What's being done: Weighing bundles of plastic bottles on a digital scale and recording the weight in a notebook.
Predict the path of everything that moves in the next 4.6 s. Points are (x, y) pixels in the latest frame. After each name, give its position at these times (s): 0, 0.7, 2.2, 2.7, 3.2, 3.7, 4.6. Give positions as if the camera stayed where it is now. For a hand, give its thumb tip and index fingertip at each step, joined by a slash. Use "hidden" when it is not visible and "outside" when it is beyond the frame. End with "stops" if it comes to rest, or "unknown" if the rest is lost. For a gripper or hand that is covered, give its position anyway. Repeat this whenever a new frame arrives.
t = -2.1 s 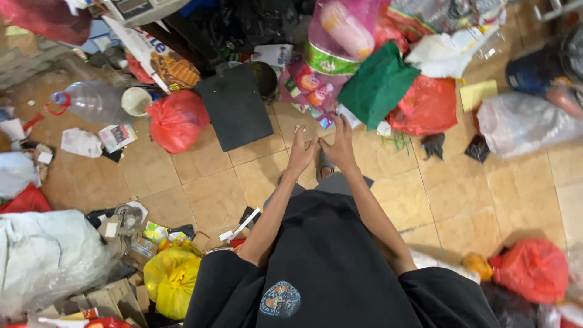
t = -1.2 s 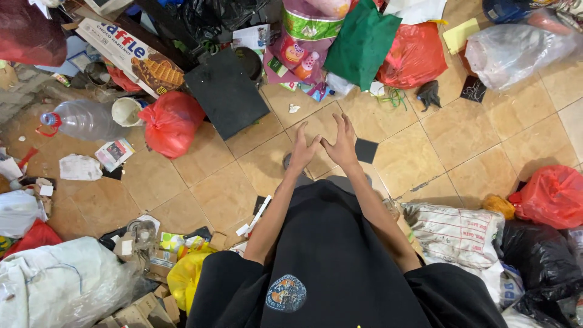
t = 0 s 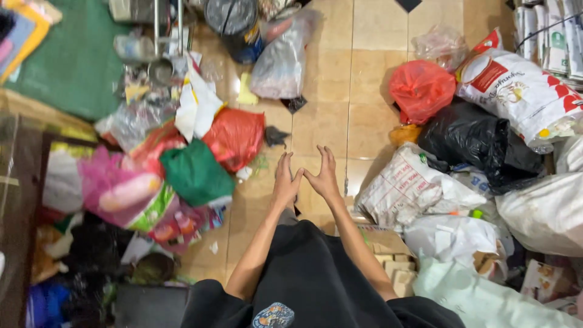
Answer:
left hand: (302, 168)/(290, 152) (304, 64)/(292, 45) outside outside outside outside outside
right hand: (303, 169)/(320, 145) (304, 68)/(323, 41) outside outside outside outside outside

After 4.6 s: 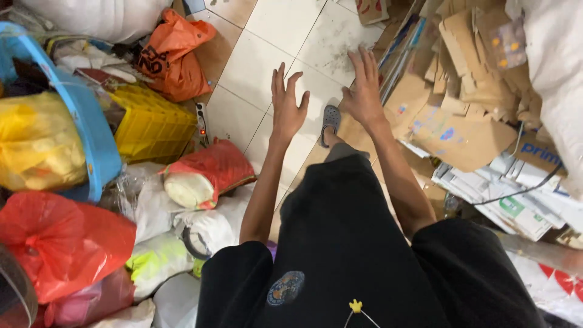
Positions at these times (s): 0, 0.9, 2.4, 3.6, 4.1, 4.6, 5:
left hand: (305, 96)/(299, 76) outside outside outside outside outside outside
right hand: (345, 94)/(349, 56) outside outside outside outside outside outside

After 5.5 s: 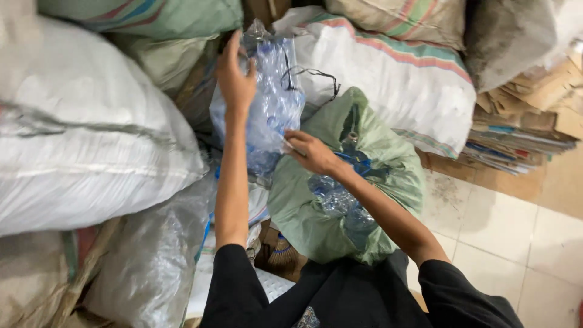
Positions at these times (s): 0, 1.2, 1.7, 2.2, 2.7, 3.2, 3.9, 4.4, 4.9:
clear plastic bag of bottles: (262, 102) (276, 118) (280, 119) (278, 126) (274, 132) (263, 118) (317, 58) (558, 79) outside
left hand: (253, 60)/(239, 32) (278, 93)/(273, 89) (293, 73)/(289, 71) (306, 82)/(293, 86) (294, 112)/(293, 101) (310, 180)/(265, 139) (421, 152)/(358, 107) (557, 194)/(536, 151) outside
right hand: (290, 152)/(287, 144) (323, 191)/(325, 186) (330, 193)/(328, 188) (327, 154)/(325, 140) (307, 124)/(317, 102) (276, 82)/(299, 83) (420, 111)/(484, 142) outside outside

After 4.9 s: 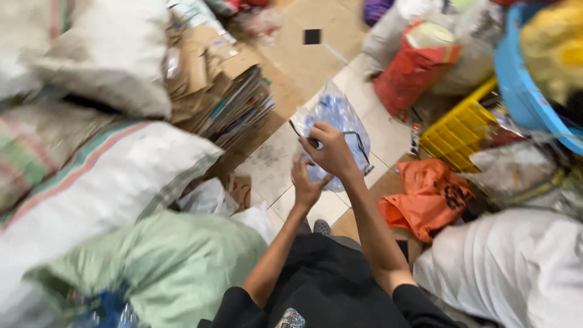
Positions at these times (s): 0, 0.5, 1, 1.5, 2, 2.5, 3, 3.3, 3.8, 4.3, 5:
clear plastic bag of bottles: (332, 135) (361, 122) (314, 27) outside outside outside outside outside outside outside outside
left hand: (334, 175)/(312, 162) (348, 137)/(337, 123) (316, 49)/(301, 22) (326, 3)/outside outside outside outside outside outside outside outside
right hand: (301, 140)/(315, 143) (337, 99)/(344, 102) (324, 33)/(332, 35) outside outside outside outside outside outside outside outside

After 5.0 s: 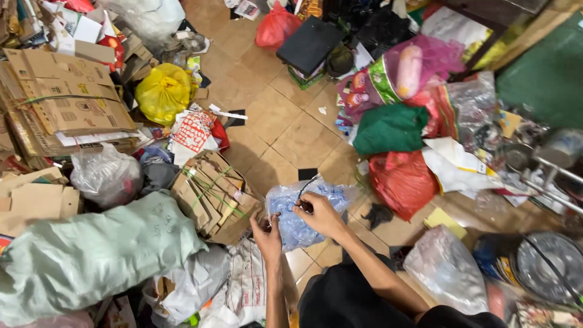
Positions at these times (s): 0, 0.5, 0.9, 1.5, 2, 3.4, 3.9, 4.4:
clear plastic bag of bottles: (307, 212) (298, 119) (282, 57) outside outside outside outside outside
left hand: (274, 217)/(262, 209) (268, 132)/(245, 123) (257, 85)/(239, 77) (237, 7)/outside outside outside outside outside
right hand: (294, 208)/(301, 206) (284, 116)/(291, 118) (270, 60)/(276, 61) outside outside outside outside outside

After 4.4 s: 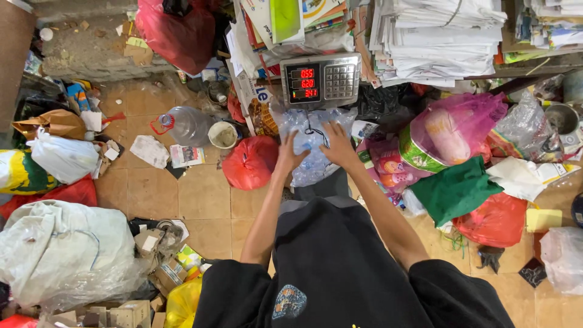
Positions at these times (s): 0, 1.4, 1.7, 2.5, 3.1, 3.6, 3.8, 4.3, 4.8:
left hand: (309, 151)/(297, 129) (312, 122)/(297, 95) (311, 123)/(298, 95) (315, 126)/(301, 97) (314, 126)/(301, 97) (316, 123)/(300, 96) (313, 123)/(301, 98) (304, 98)/(304, 88) (283, 39)/(283, 42)
right hand: (320, 142)/(324, 120) (338, 97)/(350, 68) (335, 101)/(344, 74) (328, 111)/(337, 85) (330, 108)/(339, 82) (322, 112)/(331, 87) (316, 112)/(323, 86) (310, 97)/(316, 71) (314, 82)/(324, 60)

